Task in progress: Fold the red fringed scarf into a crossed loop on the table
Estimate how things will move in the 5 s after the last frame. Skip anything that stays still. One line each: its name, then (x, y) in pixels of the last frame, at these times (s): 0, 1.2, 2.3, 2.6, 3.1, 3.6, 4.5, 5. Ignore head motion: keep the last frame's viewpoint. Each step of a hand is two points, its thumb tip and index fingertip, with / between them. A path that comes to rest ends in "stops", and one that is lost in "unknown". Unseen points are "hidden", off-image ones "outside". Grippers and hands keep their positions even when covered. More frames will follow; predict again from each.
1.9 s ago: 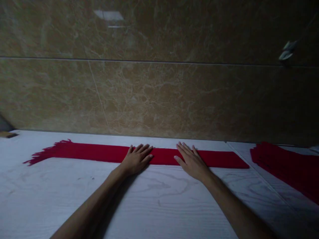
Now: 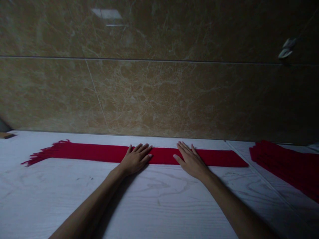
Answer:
left hand: (151, 156)/(152, 146) (165, 154)/(168, 145) (175, 156)/(173, 147) stops
right hand: (174, 156)/(175, 145) (173, 158)/(173, 148) (237, 151)/(242, 155) (232, 147)/(238, 154) (231, 146)/(233, 157) stops

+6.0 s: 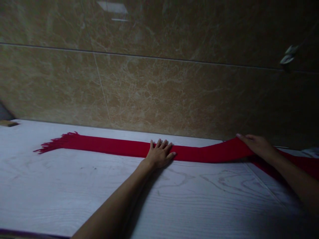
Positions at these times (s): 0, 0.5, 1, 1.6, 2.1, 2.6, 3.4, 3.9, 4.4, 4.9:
red fringed scarf: (143, 149) (139, 150) (135, 149) (135, 149) (144, 150) (150, 149) (141, 149) (147, 150) (144, 153) (147, 150)
right hand: (238, 135)/(240, 143) (219, 117)/(227, 123) (154, 161)/(156, 159) (141, 188)/(146, 185) (189, 142)/(187, 146) (188, 143)/(185, 145) (175, 154)/(172, 146) (193, 136)/(188, 141) (203, 153)/(174, 151) (207, 149)/(182, 144)

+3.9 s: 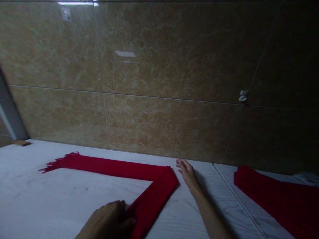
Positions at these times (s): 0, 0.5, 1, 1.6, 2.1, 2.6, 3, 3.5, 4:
red fringed scarf: (136, 171) (127, 173) (132, 171) (136, 171) (131, 171) (124, 171) (121, 163) stops
left hand: (128, 222)/(121, 224) (176, 142)/(171, 136) (147, 179)/(142, 172) (132, 196)/(129, 191) (132, 196)/(130, 188) (168, 167)/(168, 159) (171, 173)/(170, 165) (173, 177)/(172, 167) (157, 179)/(156, 168)
right hand: (178, 158)/(175, 162) (183, 175)/(158, 173) (190, 171)/(169, 166) (185, 169)/(166, 164) (182, 169)/(169, 165) (181, 171)/(170, 166) (181, 169)/(168, 165) (191, 179)/(180, 177) (162, 167)/(163, 162)

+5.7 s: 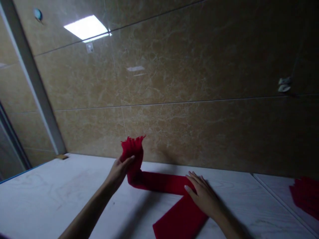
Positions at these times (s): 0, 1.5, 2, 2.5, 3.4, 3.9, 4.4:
red fringed scarf: (157, 183) (168, 192) (171, 192) (167, 194) stops
left hand: (135, 158)/(135, 151) (165, 172)/(154, 176) (165, 175)/(155, 176) (168, 170)/(169, 171) (164, 179)/(165, 174) stops

